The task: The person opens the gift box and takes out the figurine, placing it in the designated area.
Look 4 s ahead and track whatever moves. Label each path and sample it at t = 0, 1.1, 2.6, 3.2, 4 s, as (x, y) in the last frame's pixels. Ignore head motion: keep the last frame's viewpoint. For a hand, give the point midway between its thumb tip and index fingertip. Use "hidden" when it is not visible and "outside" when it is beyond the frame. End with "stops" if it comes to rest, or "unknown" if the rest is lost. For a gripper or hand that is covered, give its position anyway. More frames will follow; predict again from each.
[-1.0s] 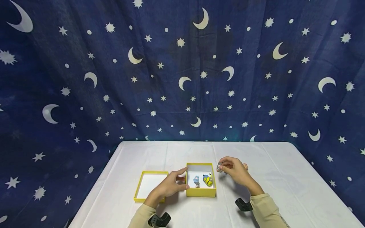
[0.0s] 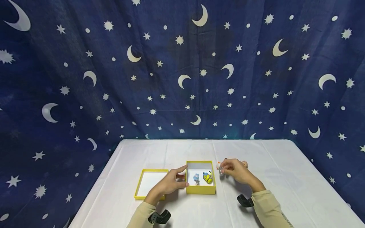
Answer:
small gray-brown animal figurine: (221, 170) (220, 179) stops
right hand: (222, 171) (222, 178) (222, 181) (224, 173) (217, 168)

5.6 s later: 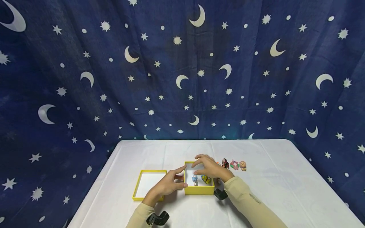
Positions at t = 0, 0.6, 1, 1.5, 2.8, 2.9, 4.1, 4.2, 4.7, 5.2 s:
light blue figurine: (194, 179) (194, 179) (194, 178) (194, 177) (200, 157) (200, 157) (207, 158) (208, 159) (212, 160) (217, 162)
right hand: (194, 172) (194, 177) (195, 179) (195, 178) (199, 156) (199, 157) (207, 160) (208, 160) (213, 160) (217, 163)

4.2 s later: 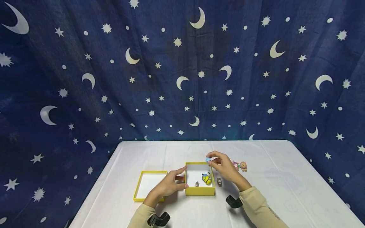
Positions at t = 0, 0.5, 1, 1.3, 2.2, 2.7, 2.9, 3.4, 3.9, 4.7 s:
light blue figurine: (208, 160) (213, 160) (217, 162) (219, 164) (224, 167) (226, 171) (227, 174) (227, 181) stops
right hand: (208, 161) (214, 161) (218, 164) (220, 165) (225, 168) (228, 172) (228, 175) (228, 181) stops

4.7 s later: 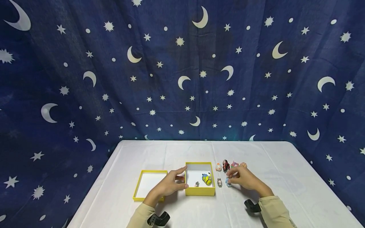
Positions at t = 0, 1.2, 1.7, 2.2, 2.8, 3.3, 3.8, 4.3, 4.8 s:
small gray and white animal figurine: (197, 184) (197, 184) (197, 184) (197, 184) (197, 184) (197, 184) (196, 177) (200, 166) (204, 162)
right hand: (229, 181) (212, 169) (204, 172) (198, 180) (197, 187) (198, 186) (198, 179) (203, 168) (205, 164)

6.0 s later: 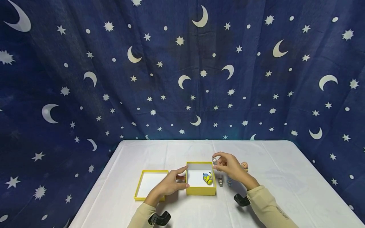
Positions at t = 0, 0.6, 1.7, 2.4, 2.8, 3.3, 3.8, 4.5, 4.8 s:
small gray and white animal figurine: (214, 161) (220, 165) (233, 174) (238, 182) stops
right hand: (213, 163) (219, 167) (233, 176) (237, 185) (237, 186) (237, 185) (237, 185) (236, 176) (232, 173)

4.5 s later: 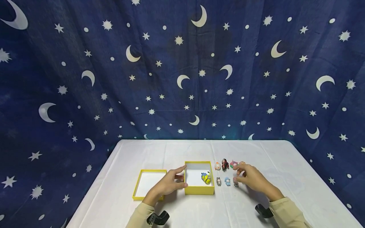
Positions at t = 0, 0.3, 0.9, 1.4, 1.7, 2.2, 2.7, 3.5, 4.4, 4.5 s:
yellow and blue bee figurine: (206, 178) (206, 178) (206, 178) (206, 178) (206, 178) (206, 178) (204, 169) (205, 161) (209, 161) (210, 162)
right hand: (234, 176) (230, 172) (214, 169) (206, 173) (205, 174) (207, 178) (203, 172) (204, 162) (209, 161) (210, 161)

